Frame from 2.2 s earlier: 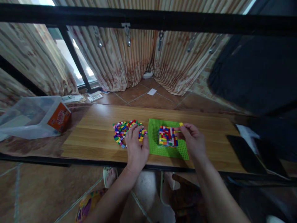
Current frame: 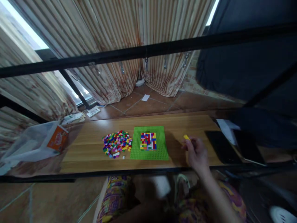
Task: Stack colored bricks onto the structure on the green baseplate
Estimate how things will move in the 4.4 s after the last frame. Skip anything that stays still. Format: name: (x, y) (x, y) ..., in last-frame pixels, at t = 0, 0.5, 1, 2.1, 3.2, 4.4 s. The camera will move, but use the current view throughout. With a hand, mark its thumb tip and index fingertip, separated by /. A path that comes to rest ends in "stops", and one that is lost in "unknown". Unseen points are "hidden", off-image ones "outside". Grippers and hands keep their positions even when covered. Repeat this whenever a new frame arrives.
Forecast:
long yellow brick: (187, 138) (147, 186) (132, 169) (144, 136) hidden hidden
right hand: (186, 139)/(185, 139) (148, 189)/(146, 185) (141, 172)/(139, 167) (168, 129)/(171, 125) stops

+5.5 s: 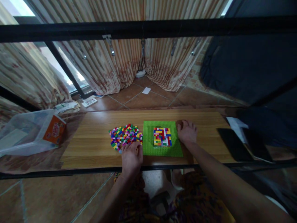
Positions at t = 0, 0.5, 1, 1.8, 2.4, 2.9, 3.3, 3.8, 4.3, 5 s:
left hand: (140, 146)/(141, 147) (155, 130)/(156, 130) (156, 130)/(159, 130) (157, 129)/(159, 131) (158, 131)/(158, 129) (144, 131)/(144, 130) (133, 150)/(136, 149) (140, 146)/(140, 147) (140, 141)/(141, 140) (134, 145)/(136, 141)

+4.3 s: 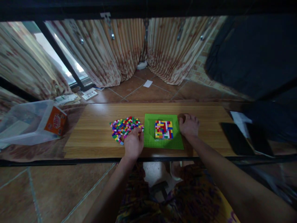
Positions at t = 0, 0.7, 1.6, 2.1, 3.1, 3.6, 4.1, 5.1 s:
left hand: (141, 133)/(142, 133) (135, 137)/(137, 133) (125, 149)/(125, 144) (133, 142)/(131, 142) (130, 140)/(128, 138) (128, 139)/(130, 138) (130, 138)/(130, 137) (160, 129)/(163, 129)

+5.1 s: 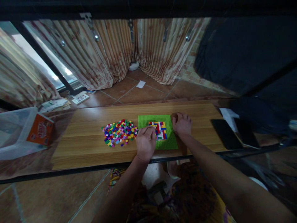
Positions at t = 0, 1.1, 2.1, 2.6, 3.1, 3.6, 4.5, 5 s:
left hand: (153, 131)/(156, 131) (159, 133)/(160, 131) (129, 138)/(132, 134) (115, 130)/(119, 127) (122, 123)/(123, 122) unknown

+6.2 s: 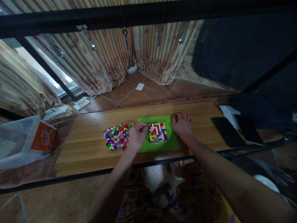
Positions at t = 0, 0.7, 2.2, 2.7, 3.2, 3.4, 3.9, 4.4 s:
left hand: (147, 128)/(148, 126) (148, 126)/(152, 125) (147, 133)/(150, 128) (147, 133)/(149, 126) (147, 135)/(151, 125) (147, 135)/(151, 126) (140, 137)/(139, 131) (144, 134)/(143, 132)

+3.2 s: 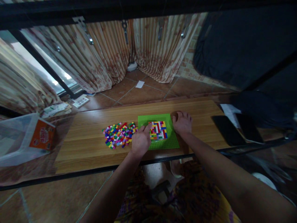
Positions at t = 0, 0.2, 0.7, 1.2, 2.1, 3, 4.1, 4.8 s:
left hand: (147, 133)/(150, 123) (147, 133)/(151, 124) (140, 135)/(139, 129) (144, 132)/(143, 130) (143, 130)/(144, 128) (146, 126)/(150, 125) (152, 123)/(149, 122) (143, 122)/(145, 121)

